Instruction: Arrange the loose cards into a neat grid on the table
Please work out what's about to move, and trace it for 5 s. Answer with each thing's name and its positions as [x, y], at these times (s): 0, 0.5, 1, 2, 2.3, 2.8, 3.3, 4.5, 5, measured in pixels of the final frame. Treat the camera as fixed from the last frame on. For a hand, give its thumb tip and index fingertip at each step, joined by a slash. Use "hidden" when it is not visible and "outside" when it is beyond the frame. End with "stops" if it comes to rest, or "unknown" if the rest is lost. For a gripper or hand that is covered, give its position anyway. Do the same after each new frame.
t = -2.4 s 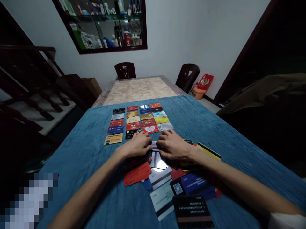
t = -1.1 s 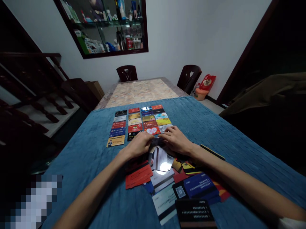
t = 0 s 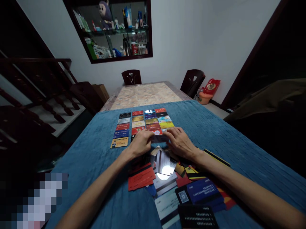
silver-lavender card: [159, 139] [159, 139] [159, 138] [140, 129] [133, 124] [123, 118] [122, 119] stops
left hand: [150, 139]/[154, 141] [151, 139]/[155, 140] [149, 139]/[155, 136] [135, 133]/[138, 125] [128, 129]/[131, 121] [119, 123]/[121, 117] [118, 124]/[121, 120] [119, 125]/[122, 122] [119, 124]/[122, 123]
right hand: [167, 139]/[161, 134] [168, 139]/[162, 135] [165, 139]/[161, 134] [148, 131]/[146, 124] [142, 126]/[138, 120] [130, 122]/[129, 115] [129, 123]/[128, 118] [130, 123]/[129, 122] [130, 124]/[129, 122]

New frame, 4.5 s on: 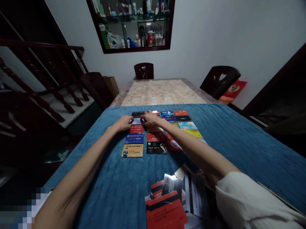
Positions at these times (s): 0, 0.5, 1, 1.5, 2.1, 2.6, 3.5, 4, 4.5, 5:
red card with black stripe: [165, 212] [165, 212] [165, 212] [165, 212] [165, 212] [165, 212] [162, 207] [168, 208] [176, 196] [179, 193]
left hand: [131, 124]/[134, 122] [131, 124]/[133, 122] [130, 122]/[132, 121] [144, 129]/[145, 132] [167, 156]/[166, 158] [172, 183]/[169, 176] [165, 177]/[166, 174] [173, 201]/[169, 187] [174, 198]/[172, 181] [171, 191]/[166, 193]
right hand: [143, 124]/[142, 123] [143, 125]/[142, 122] [149, 123]/[145, 120] [168, 132]/[167, 131] [184, 159]/[182, 158] [178, 172]/[176, 167] [177, 216]/[165, 186] [178, 207]/[174, 183] [181, 197]/[177, 175] [182, 193]/[180, 179]

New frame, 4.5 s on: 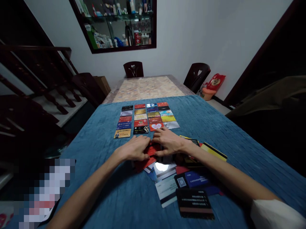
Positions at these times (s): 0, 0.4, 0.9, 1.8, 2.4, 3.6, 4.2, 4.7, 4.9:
red card with black stripe: [149, 153] [151, 151] [150, 139] [152, 133] [149, 135] [151, 135] [149, 131] stops
left hand: [149, 156]/[149, 148] [147, 151]/[144, 154] unknown
right hand: [154, 155]/[154, 145] [154, 153]/[155, 146] [157, 139]/[156, 140] [154, 130]/[154, 131] [156, 135]/[153, 133] [157, 133]/[154, 130] [156, 134]/[152, 127] stops

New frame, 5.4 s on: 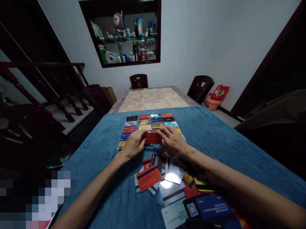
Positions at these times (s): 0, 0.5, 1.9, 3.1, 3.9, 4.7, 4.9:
red card with black stripe: [153, 137] [149, 130] [145, 116] stops
left hand: [144, 139]/[148, 134] [142, 134]/[147, 125] [140, 120]/[141, 118] [139, 119]/[142, 117] [150, 132]/[153, 130] [183, 167]/[195, 162] [182, 167]/[192, 163]
right hand: [160, 140]/[156, 134] [155, 135]/[152, 126] [150, 119]/[148, 117] [149, 117]/[148, 116] [164, 129]/[164, 129] [192, 149]/[193, 149] [191, 152]/[191, 152]

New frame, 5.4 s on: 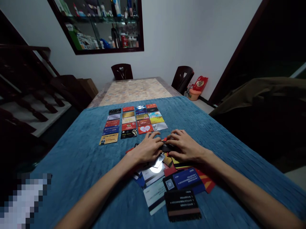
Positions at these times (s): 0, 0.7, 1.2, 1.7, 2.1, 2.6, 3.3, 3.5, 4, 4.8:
black card with white text: [166, 148] [164, 144] [164, 140] [161, 138] [159, 136] [158, 136] [152, 135] [147, 133] [134, 127] [117, 115]
left hand: [161, 151]/[164, 149] [156, 144]/[161, 145] [154, 142]/[161, 142] [153, 139]/[158, 140] [151, 137]/[156, 137] [151, 136]/[156, 136] [144, 136]/[150, 133] [139, 134]/[145, 130] [130, 133]/[133, 122] [113, 122]/[117, 113]
right hand: [168, 154]/[164, 145] [171, 142]/[167, 142] [173, 140]/[165, 137] [170, 138]/[162, 134] [168, 138]/[162, 133] [168, 136]/[162, 132] [162, 134]/[154, 130] [157, 132]/[149, 128] [143, 128]/[138, 123] [126, 119]/[124, 112]

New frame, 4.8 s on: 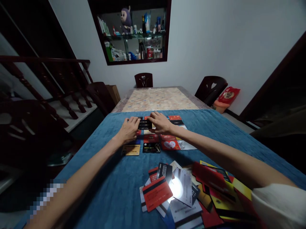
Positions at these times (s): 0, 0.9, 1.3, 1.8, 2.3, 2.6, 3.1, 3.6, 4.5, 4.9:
black card with white text: [145, 125] [138, 117] [137, 117] [137, 117] [137, 118] [139, 120] stops
red card with black stripe: [157, 193] [157, 193] [157, 193] [157, 193] [157, 193] [157, 193] [157, 193] [157, 193] [156, 188] [160, 180]
left hand: [136, 130]/[141, 121] [133, 121]/[135, 118] [133, 122]/[135, 120] [133, 122]/[135, 120] [132, 122]/[136, 118] [132, 120]/[136, 115] [141, 124]/[143, 122] [150, 143]/[153, 141] [154, 173]/[159, 175] [161, 190]/[163, 179]
right hand: [150, 130]/[148, 121] [142, 121]/[141, 116] [142, 122]/[141, 118] [142, 122]/[141, 119] [142, 121]/[141, 118] [145, 119]/[143, 117] [152, 124]/[151, 124] [161, 152]/[160, 150] [164, 199]/[159, 182] [167, 193]/[165, 177]

